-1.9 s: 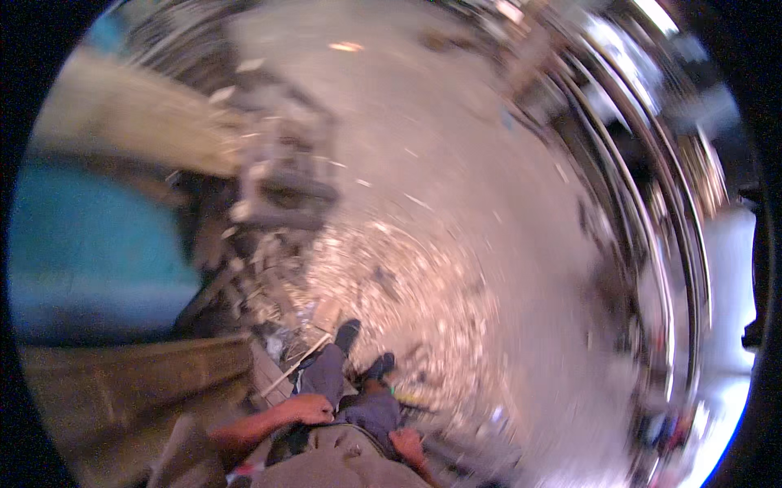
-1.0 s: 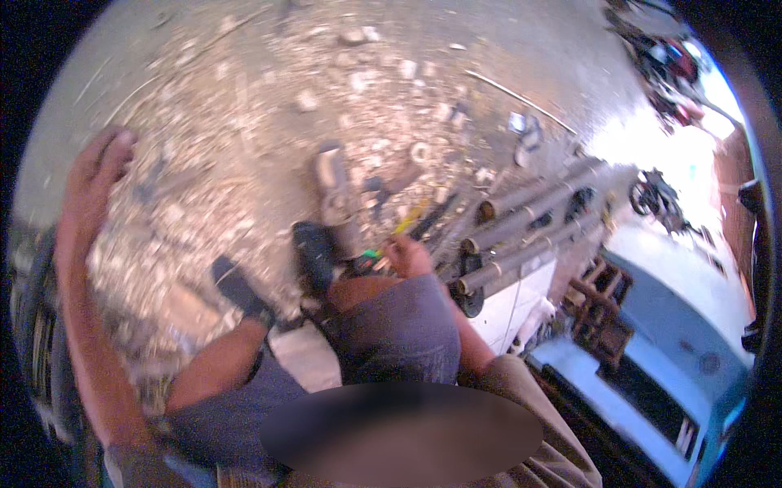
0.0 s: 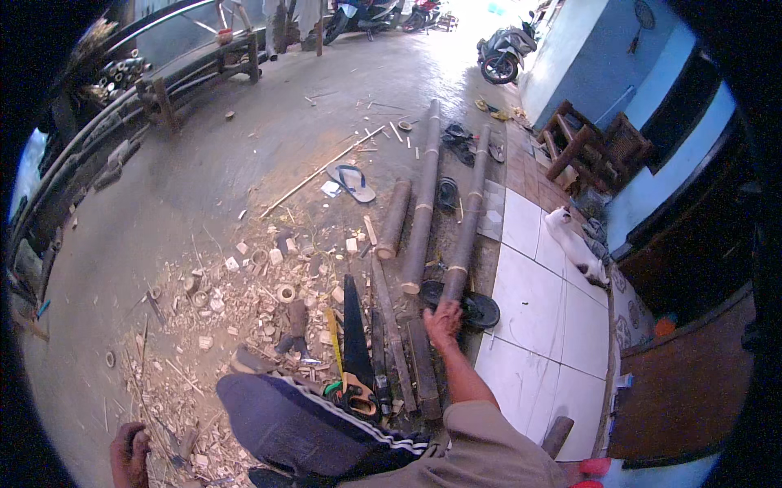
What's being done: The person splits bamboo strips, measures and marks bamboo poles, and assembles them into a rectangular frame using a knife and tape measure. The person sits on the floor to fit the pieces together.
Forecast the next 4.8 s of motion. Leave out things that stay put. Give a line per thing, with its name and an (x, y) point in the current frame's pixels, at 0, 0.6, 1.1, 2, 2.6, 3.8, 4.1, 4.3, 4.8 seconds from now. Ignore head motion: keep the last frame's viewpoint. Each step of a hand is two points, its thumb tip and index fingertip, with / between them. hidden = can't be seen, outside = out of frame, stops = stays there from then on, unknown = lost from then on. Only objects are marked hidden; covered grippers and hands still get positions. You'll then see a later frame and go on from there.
long bamboo pole: (468, 227) (426, 229) (353, 264) (276, 267) (242, 252) stops
long bamboo pole: (423, 204) (423, 204) (423, 204) (423, 204) (425, 185) (309, 270) (304, 301) (308, 309) (275, 292)
left hand: (141, 436)/(141, 432) (177, 423)/(170, 412) (235, 404)/(217, 383) (220, 462)/(196, 453) (203, 409)/(188, 393) (231, 417)/(213, 388) (204, 452)/(205, 441) (200, 461)/(209, 455) (195, 451)/(211, 448)
right hand: (425, 311)/(443, 301) (355, 313)/(352, 316) (236, 423)/(226, 412) (257, 302)/(256, 307) (408, 266)/(430, 261) (228, 403)/(225, 413) (314, 312)/(289, 317) (317, 300)/(309, 308) (266, 305)/(275, 307)

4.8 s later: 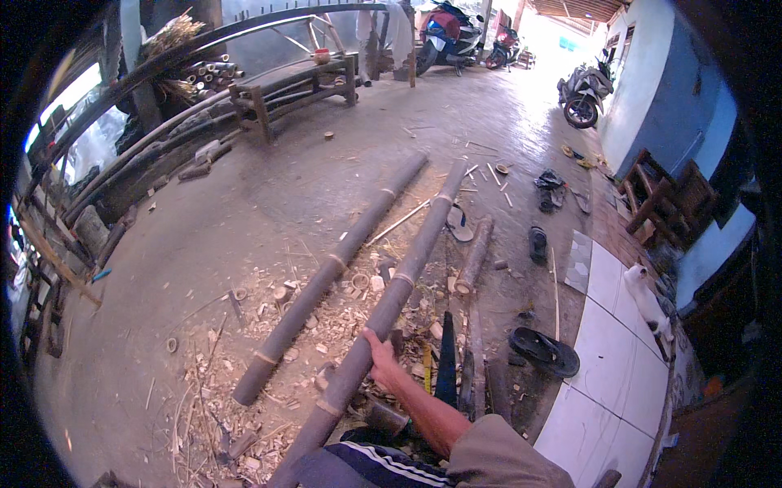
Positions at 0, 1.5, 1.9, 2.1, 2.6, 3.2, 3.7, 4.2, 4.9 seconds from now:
long bamboo pole: (330, 268) (330, 268) (334, 274) (333, 274) (337, 266) (318, 265) (307, 295) stops
long bamboo pole: (382, 320) (348, 297) (344, 283) stops
short notched bamboo piece: (367, 405) (361, 392) (379, 374) (376, 375) (369, 373) (371, 370) (367, 366) hidden hidden
left hand: (250, 454)/(266, 453) (266, 406)/(256, 408) (247, 401)/(244, 406) (242, 400)/(246, 404) (254, 398)/(257, 402) (236, 388)/(237, 388) (274, 470)/(271, 460) outside outside
right hand: (363, 330)/(368, 332) (370, 421)/(359, 385) (381, 402)/(380, 365) (379, 402)/(378, 367) (374, 403)/(374, 366) (374, 402)/(373, 365) (375, 396)/(374, 360) (407, 371)/(408, 340) (275, 390)/(247, 377)

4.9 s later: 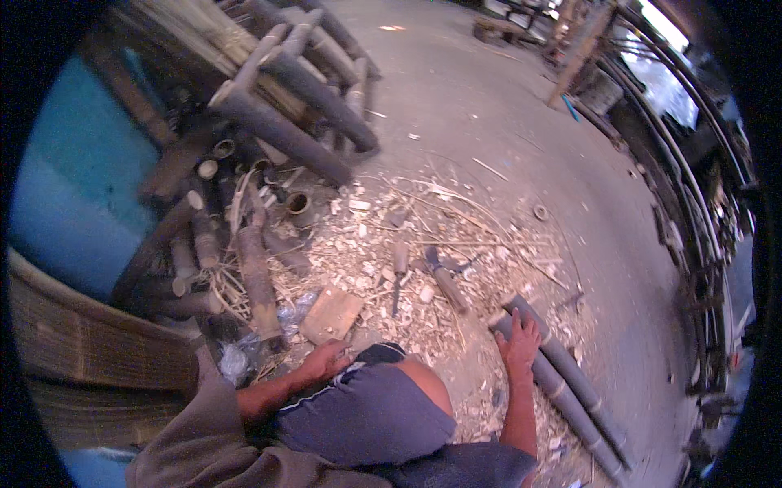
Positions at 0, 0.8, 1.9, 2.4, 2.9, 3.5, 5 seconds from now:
ladder-like bamboo frame: (320, 73) (320, 73) (324, 63) (336, 57) (374, 56) (378, 96) (483, 256)
left hand: (350, 359)/(350, 346) (351, 361)/(350, 351) (284, 71)/(266, 55) (300, 47)/(282, 42) (364, 39)/(352, 34) (363, 215)/(355, 209) (400, 257)/(395, 232)
right hand: (497, 337)/(516, 312) (508, 360)/(524, 341) (491, 422)/(510, 414) (484, 406)/(501, 396) (467, 386)/(480, 373) (461, 148)/(481, 140) (480, 326)/(500, 327)

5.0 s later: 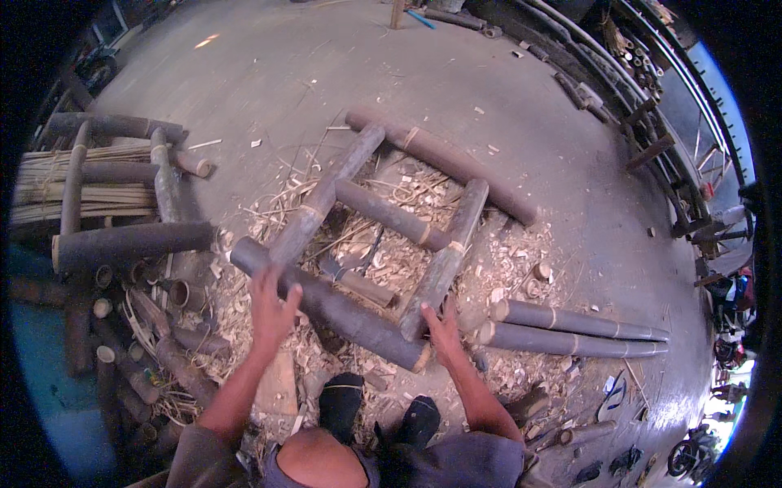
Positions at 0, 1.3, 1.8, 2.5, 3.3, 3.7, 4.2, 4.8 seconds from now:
ladder-like bamboo frame: (389, 226) (406, 252) (407, 247) (406, 212) stops
curved knife with wooden handle: (358, 283) (375, 300) (464, 352) (482, 323) (378, 357) stops
left hand: (296, 290)/(277, 266) (262, 247)/(242, 226) (323, 372)/(319, 308) (332, 333)/(326, 266) (356, 322)/(329, 272) stops
right hand: (422, 306)/(446, 290) (392, 321)/(398, 301) (449, 377)/(460, 369) (458, 344)/(471, 327) (369, 368)/(376, 358) (363, 366)/(368, 358) (369, 374)/(372, 368) (369, 371)/(373, 359)

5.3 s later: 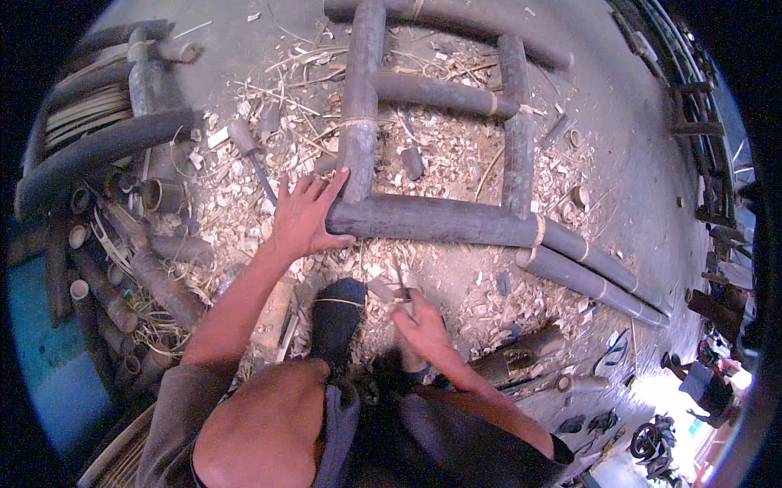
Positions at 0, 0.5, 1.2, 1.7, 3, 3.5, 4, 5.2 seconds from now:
ladder-like bamboo frame: (440, 98) (407, 91) (410, 103) stops
curved knife with wooden handle: (404, 303) (459, 299) (467, 316) stops
green tape measure with yellow tape: (449, 383) (449, 383) (449, 383) (449, 383) (449, 383) (449, 384) (456, 381) (426, 357)
left hand: (349, 240)/(343, 165) (270, 211)/(270, 149) (377, 244)/(389, 194) (367, 259)/(381, 219) (364, 240)/(371, 202) (364, 239)/(366, 199) (359, 241)/(364, 201) (348, 254)/(355, 268)
right hand: (394, 305)/(400, 288) (446, 320)/(463, 305) (490, 345)/(506, 341) (478, 404)/(485, 402) (467, 428)/(490, 432) (445, 373)/(445, 372) (451, 403)/(438, 394) (422, 345)/(421, 333)

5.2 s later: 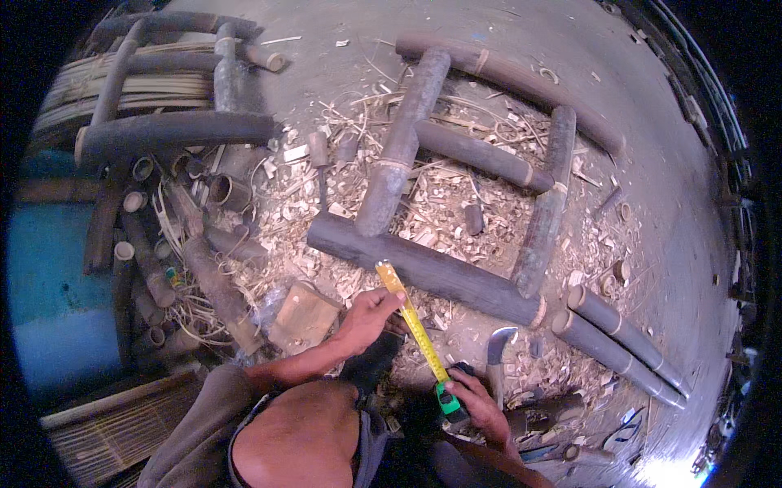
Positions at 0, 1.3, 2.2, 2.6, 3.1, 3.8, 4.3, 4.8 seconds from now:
green tape measure with yellow tape: (453, 400) (512, 342) (546, 320) (543, 320) (542, 319) (534, 334) (560, 368) (555, 371)
left hand: (399, 292)/(402, 307) (330, 235)/(309, 224) (324, 227)/(307, 220) (413, 262)/(405, 225) (471, 292)/(471, 264) (467, 289)/(487, 248) (469, 290)/(454, 257) (492, 317)/(472, 279)
right hand: (448, 390)/(449, 379) (501, 361)/(498, 323) (525, 333)/(518, 302) (523, 332)/(516, 300) (524, 331)/(516, 300) (522, 336)/(535, 296) (517, 372)/(544, 353) (485, 379)/(493, 373)

